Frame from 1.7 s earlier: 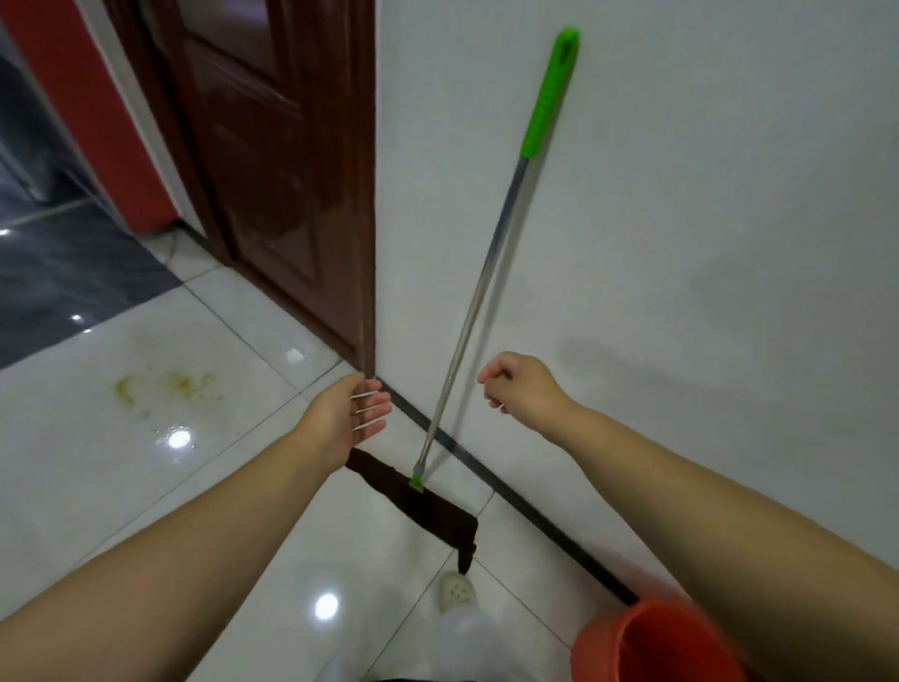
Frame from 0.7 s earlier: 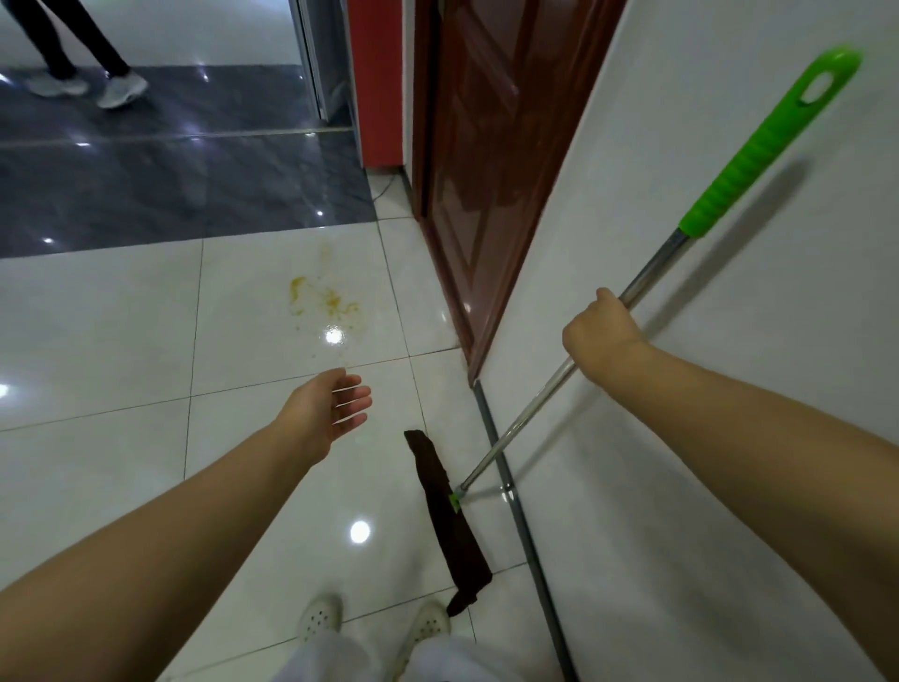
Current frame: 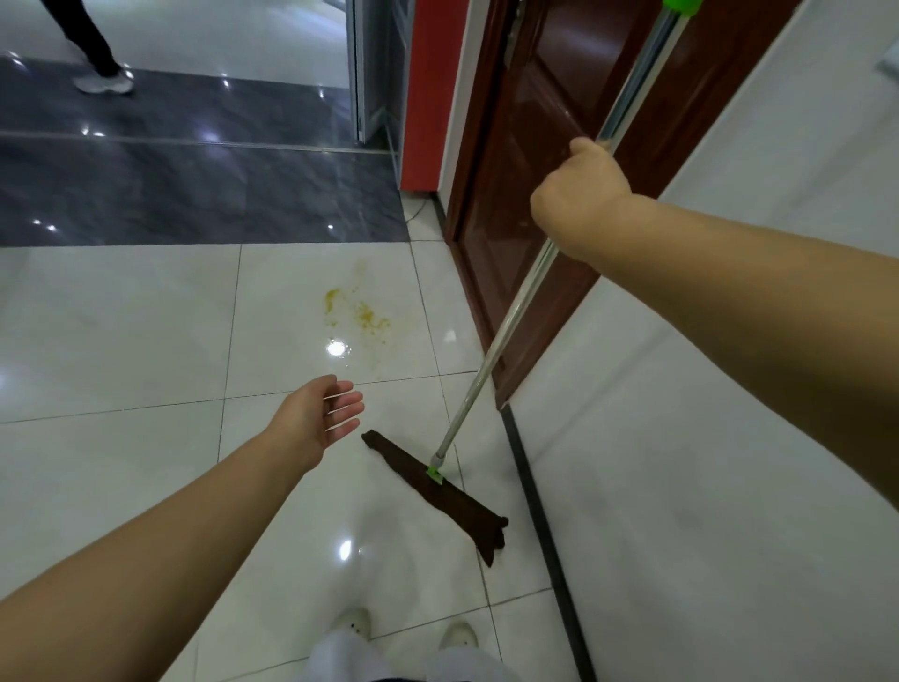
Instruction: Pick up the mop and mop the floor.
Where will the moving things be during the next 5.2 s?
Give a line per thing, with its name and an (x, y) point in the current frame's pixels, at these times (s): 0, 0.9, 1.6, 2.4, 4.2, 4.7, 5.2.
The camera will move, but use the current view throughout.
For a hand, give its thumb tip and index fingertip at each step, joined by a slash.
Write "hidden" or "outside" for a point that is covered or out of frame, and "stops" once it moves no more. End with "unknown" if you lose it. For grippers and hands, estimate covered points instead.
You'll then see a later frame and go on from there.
flat mop with green grip and brown cloth: (524, 298) (371, 344) (400, 484) (473, 526) (349, 225) (386, 274) (429, 331)
left hand: (334, 382)/(353, 389) (281, 410)/(301, 417) (420, 499)/(428, 506) (484, 521)/(495, 528) unknown
right hand: (579, 217)/(573, 219) (432, 315)/(430, 306) (495, 552)/(492, 539) (506, 551)/(521, 570) (351, 267)/(352, 261) unknown

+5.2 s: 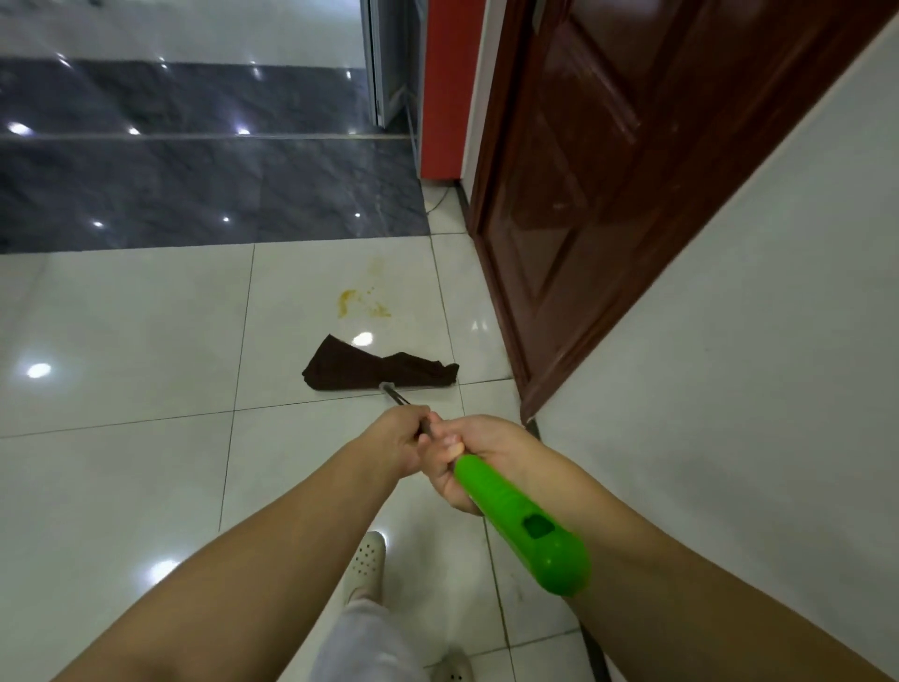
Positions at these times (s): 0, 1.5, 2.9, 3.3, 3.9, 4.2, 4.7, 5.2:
flat mop with green grip and brown cloth: (403, 402) (335, 243) (393, 129) (402, 111) (344, 96) (325, 76) (337, 106) (386, 187)
left hand: (428, 412)/(431, 423) (373, 275)/(370, 274) (412, 163)/(416, 156) (426, 148)/(431, 140) (364, 127)/(369, 132) (347, 108)/(351, 115) (358, 139)/(362, 149) (411, 223)/(417, 229)
right hand: (427, 425)/(422, 416) (346, 254)/(344, 247) (413, 122)/(415, 116) (424, 103)/(431, 92) (363, 96)/(360, 81) (335, 67)/(336, 51) (350, 94)/(349, 83) (404, 186)/(397, 179)

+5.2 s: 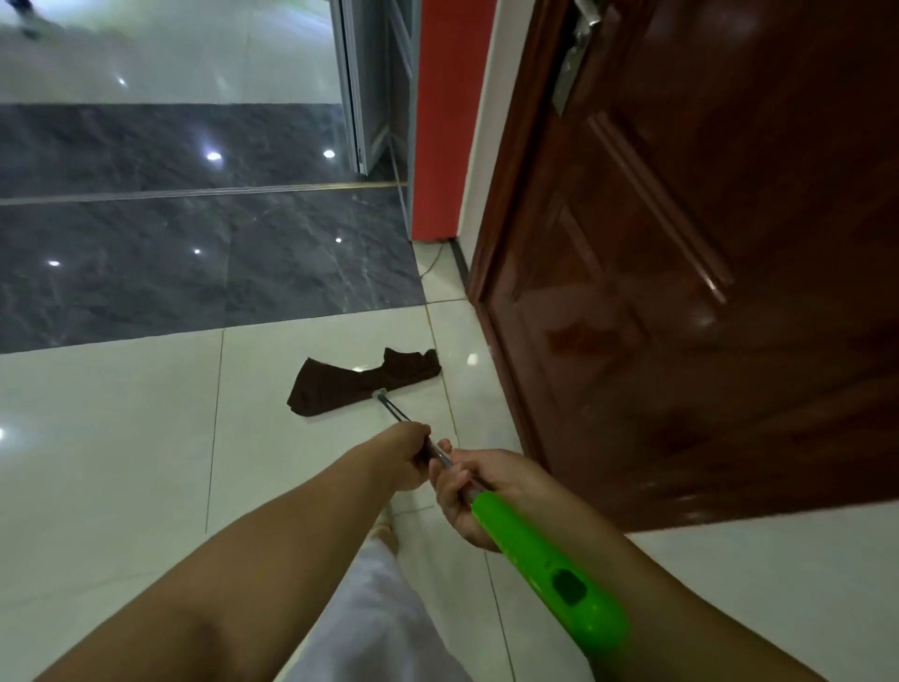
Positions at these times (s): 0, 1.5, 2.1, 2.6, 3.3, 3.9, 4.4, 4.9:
flat mop with green grip and brown cloth: (400, 415) (321, 445) (241, 322) (204, 370) outside outside outside outside
left hand: (432, 432)/(443, 444) (362, 462)/(369, 468) (279, 344)/(282, 347) (247, 389)/(250, 394) outside outside outside outside
right hand: (434, 449)/(428, 464) (333, 512)/(341, 493) (250, 362)/(245, 337) (211, 416)/(207, 387) outside outside outside unknown

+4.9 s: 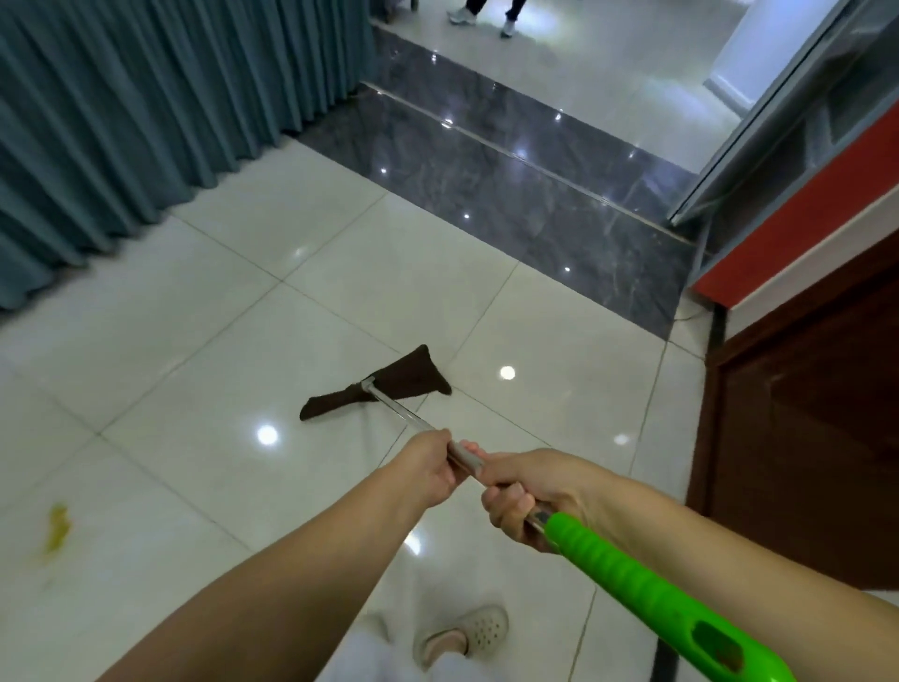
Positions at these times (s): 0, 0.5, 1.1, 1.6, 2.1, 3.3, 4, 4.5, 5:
flat mop with green grip and brown cloth: (414, 419) (161, 457) (75, 515) (169, 477) (50, 507) outside outside (8, 411) (81, 336)
left hand: (448, 431)/(458, 439) (246, 437)/(267, 443) (145, 482)/(168, 468) (210, 453)/(223, 444) (116, 481)/(120, 476) outside outside (79, 399)/(100, 400) (144, 328)/(151, 318)
right hand: (479, 483)/(467, 449) (263, 491)/(237, 469) (186, 477)/(158, 462) (252, 435)/(219, 420) (121, 471)/(83, 456) outside outside (79, 355)/(41, 344) (141, 282)/(105, 274)

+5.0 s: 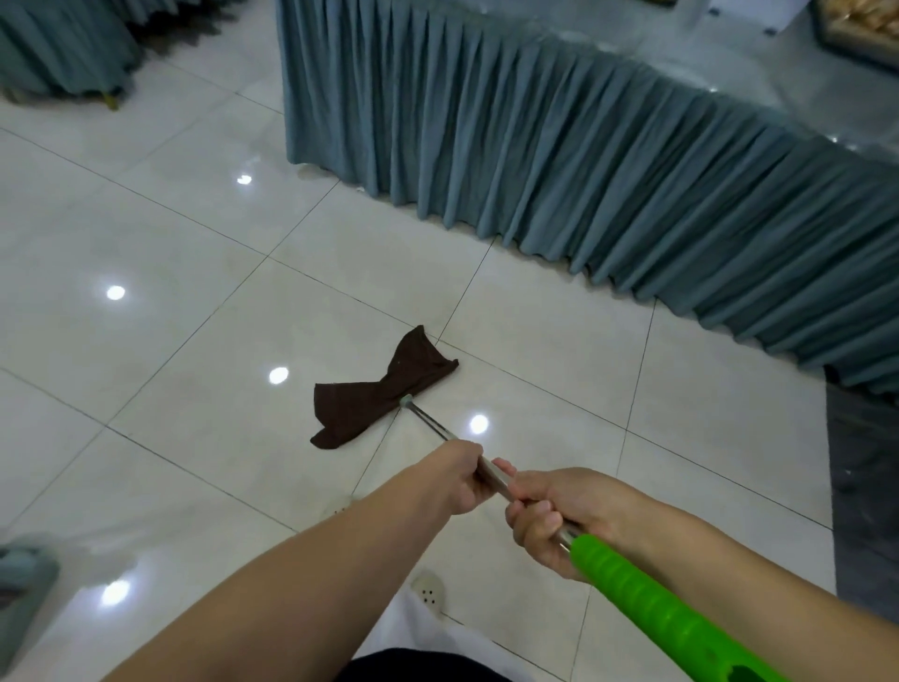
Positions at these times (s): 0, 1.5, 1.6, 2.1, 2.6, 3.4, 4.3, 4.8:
flat mop with green grip and brown cloth: (442, 432) (238, 198) (223, 201) (163, 239) (285, 271) (526, 336) (281, 411) (92, 425)
left hand: (480, 451)/(489, 460) (274, 226)/(283, 221) (261, 229)/(269, 223) (204, 263)/(215, 257) (321, 295)/(336, 297) (551, 351)/(563, 357) (330, 408)/(347, 413) (152, 422)/(158, 425)
right hand: (504, 495)/(499, 461) (267, 212)/(254, 209) (253, 214)/(243, 218) (203, 238)/(201, 250) (344, 273)/(328, 258) (612, 362)/(582, 350) (353, 427)/(331, 414) (138, 456)/(117, 439)

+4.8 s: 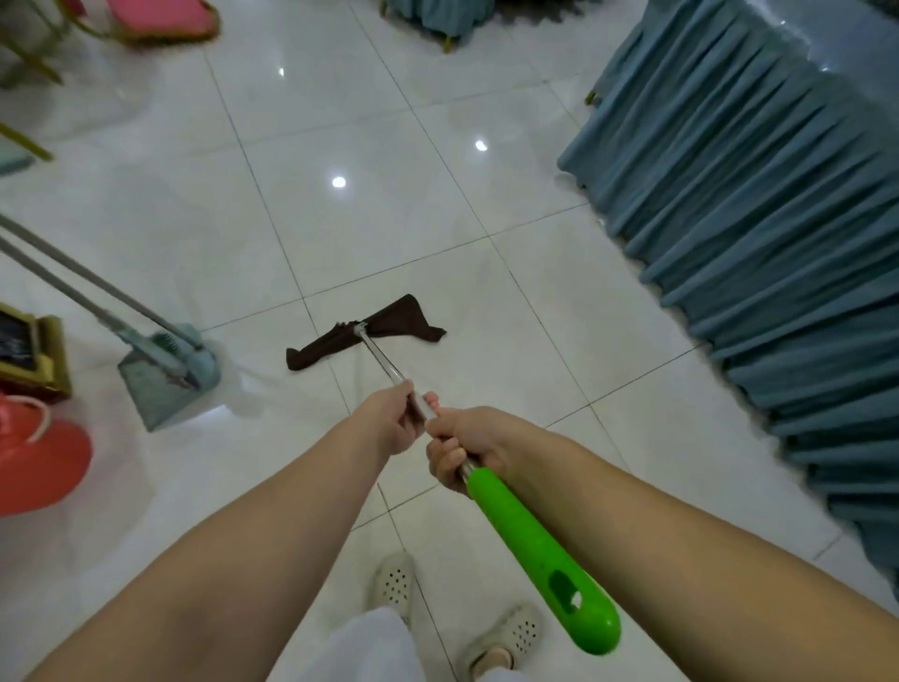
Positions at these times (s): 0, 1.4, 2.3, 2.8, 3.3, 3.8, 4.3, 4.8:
flat mop with green grip and brown cloth: (393, 373) (554, 601) outside hidden hidden hidden hidden hidden
left hand: (413, 384)/(422, 396) (566, 555)/(545, 537) outside unknown
right hand: (426, 436)/(426, 415) (635, 673)/(614, 630) unknown

